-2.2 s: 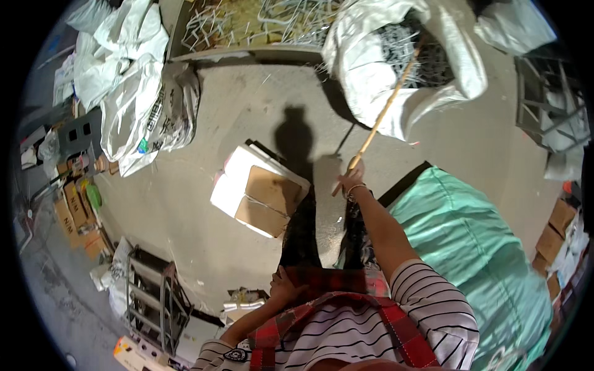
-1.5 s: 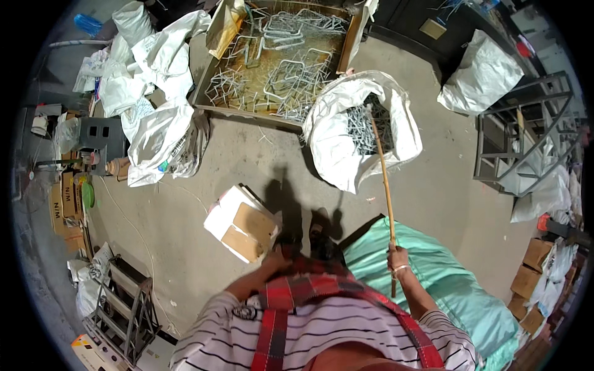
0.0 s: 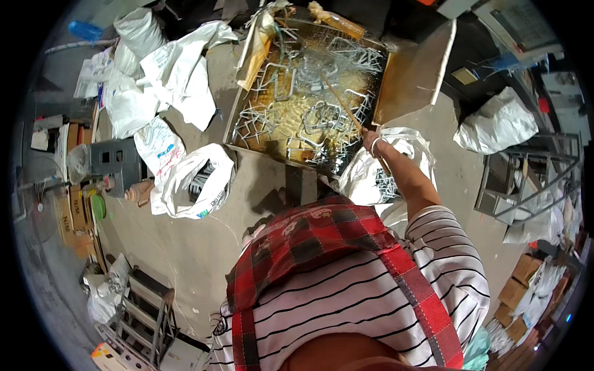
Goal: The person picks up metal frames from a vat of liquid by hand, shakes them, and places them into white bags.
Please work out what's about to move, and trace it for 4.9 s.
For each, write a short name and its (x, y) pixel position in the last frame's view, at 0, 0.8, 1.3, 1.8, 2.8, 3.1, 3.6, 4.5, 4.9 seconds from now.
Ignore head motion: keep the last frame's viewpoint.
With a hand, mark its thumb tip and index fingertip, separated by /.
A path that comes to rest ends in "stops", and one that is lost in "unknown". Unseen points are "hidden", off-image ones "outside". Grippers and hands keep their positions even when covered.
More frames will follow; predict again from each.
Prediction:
long wooden stick: (355, 121) (375, 107) (364, 139) (359, 181) (348, 102) (331, 80) (357, 133) (323, 149) (338, 195)
left hand: (253, 237)/(254, 239) (246, 239)/(246, 241) (250, 237)/(250, 239) (245, 223)/(245, 226) (241, 223)/(243, 224) (243, 258)/(247, 259) (242, 240)/(241, 241) (227, 256)/(227, 257) (228, 230)/(230, 232)
right hand: (371, 152)/(371, 146) (381, 119)/(378, 125) (377, 152)/(374, 156) (387, 221)/(381, 217) (376, 140)/(373, 131) (343, 96)/(344, 94) (389, 152)/(386, 143) (345, 168)/(352, 168) (369, 247)/(368, 242)

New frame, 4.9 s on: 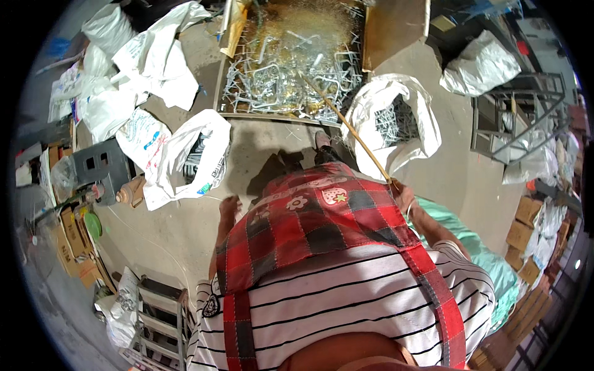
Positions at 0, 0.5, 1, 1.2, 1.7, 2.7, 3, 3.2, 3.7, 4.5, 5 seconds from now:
long wooden stick: (354, 132) (361, 134) (378, 162) (392, 168) (407, 132) (383, 153) stops
left hand: (237, 195)/(238, 198) (259, 170)/(259, 173) (275, 164)/(268, 172) (283, 184)/(274, 187) (280, 210)/(275, 213) (245, 168)/(243, 160) (240, 164)/(240, 157) (240, 161)/(239, 155) (241, 156)/(240, 149) (239, 149)/(237, 146) (201, 135)/(201, 135)
right hand: (391, 184)/(389, 180) (372, 172)/(368, 171) (385, 250)/(387, 247) (385, 270)/(386, 271) (413, 166)/(413, 168) (289, 201)/(291, 198) (284, 204)/(287, 201) (282, 203)/(285, 200) (278, 195)/(279, 192) (280, 130)/(281, 124) (318, 130)/(318, 132)

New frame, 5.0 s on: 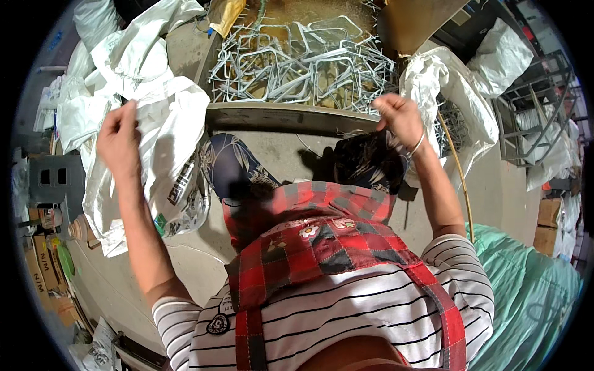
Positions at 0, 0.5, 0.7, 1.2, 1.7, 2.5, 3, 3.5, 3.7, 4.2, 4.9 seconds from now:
bunch of gray metal frames: hidden hidden hidden hidden (327, 63) (261, 45) (262, 48) (271, 51) (286, 56) (270, 61) (270, 48)
left hand: (132, 104)/(134, 108) (270, 47)/(273, 59) (272, 60)/(275, 62) (278, 54)/(280, 64) (299, 63)/(296, 67) (270, 41)/(266, 46) (275, 44)/(271, 49) (285, 47)/(281, 51) (299, 48)/(296, 56) (275, 50)/(275, 52) (280, 44)/(278, 47)
right hand: (375, 101)/(373, 109) (355, 75)/(360, 77) (344, 92)/(352, 90) (353, 84)/(360, 84) (352, 67)/(353, 67) (347, 77)/(348, 76) (351, 53)/(352, 52) (361, 53)/(361, 51) (352, 39)/(356, 33) (326, 49)/(326, 46) (387, 44)/(387, 42)

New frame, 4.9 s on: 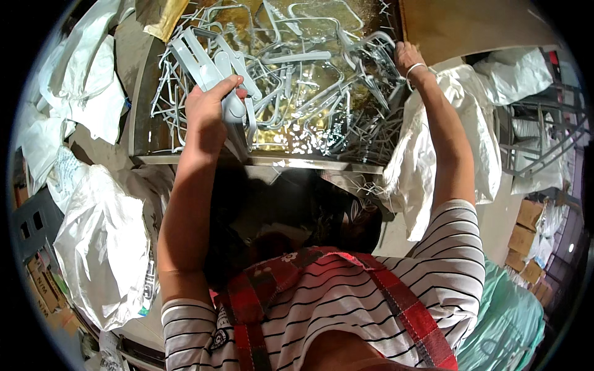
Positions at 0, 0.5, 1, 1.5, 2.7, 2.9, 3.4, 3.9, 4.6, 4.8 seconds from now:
bunch of gray metal frames: (219, 82) (238, 88) (201, 93) (192, 98) (228, 68) (228, 56) (188, 66) (154, 94) (249, 89) (243, 84)
left hand: (234, 76)/(234, 75) (261, 73)/(262, 70) (212, 73)/(210, 65) (209, 84)/(212, 77) (204, 54)/(210, 49) (189, 67)/(218, 57) (147, 69)/(159, 68) (181, 62)/(176, 54) (248, 71)/(254, 64) (253, 82)/(254, 67)
right hand: (399, 52)/(399, 49) (382, 19)/(377, 13) (337, 63)/(339, 62) (364, 94)/(365, 92) (292, 70)/(306, 77) (273, 77)/(268, 83) (334, 78)/(337, 80) (391, 48)/(397, 36) (275, 26)/(273, 5) (272, 22)/(265, 10)

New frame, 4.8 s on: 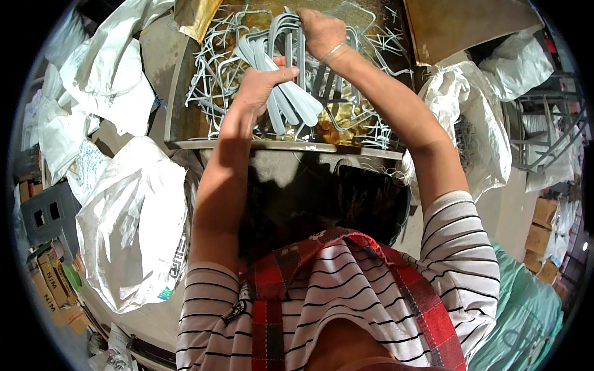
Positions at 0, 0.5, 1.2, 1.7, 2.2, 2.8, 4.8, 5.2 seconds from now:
bunch of gray metal frames: (283, 74) (279, 61) (252, 64) (217, 65) (212, 73) (251, 77) (277, 47) (288, 66)
left hand: (295, 71)/(292, 61) (265, 55)/(267, 54) (236, 49)/(244, 42) (199, 54)/(199, 48) (215, 52)/(215, 54) (259, 56)/(262, 59) (287, 74)/(276, 62) (294, 81)/(295, 68)
right hand: (306, 25)/(300, 15) (300, 97)/(281, 64) (307, 82)/(327, 50) (377, 85)/(371, 74) (356, 99)/(362, 93) (264, 62)/(266, 68) (331, 9)/(312, 31) (319, 41)/(316, 38)

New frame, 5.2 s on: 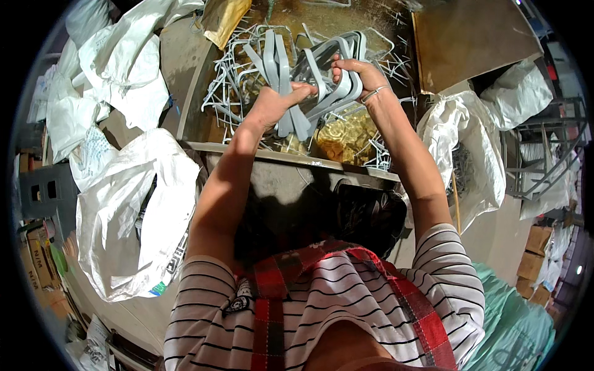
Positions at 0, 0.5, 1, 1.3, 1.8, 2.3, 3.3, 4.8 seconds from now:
bunch of gray metal frames: (306, 82) (306, 86) (289, 100) (309, 90) (118, 262) (158, 269) hidden hidden
white woven bag with blue-green logo: (138, 216) (138, 216) (138, 216) (138, 216) (138, 216) (146, 223) (120, 237) (142, 227)
left hand: (311, 97)/(312, 84) (314, 94)/(314, 86) (261, 63)/(289, 57) (282, 72)/(301, 54) (51, 265)/(68, 241) (145, 224)/(151, 229) (132, 221)/(134, 219) (255, 79)/(255, 74)
right hand: (337, 62)/(334, 59) (325, 75)/(321, 74) (333, 149)/(324, 140) (344, 155)/(330, 126) (150, 122)/(167, 77) (159, 178)/(157, 166) (74, 228)/(77, 190) (321, 123)/(311, 117)

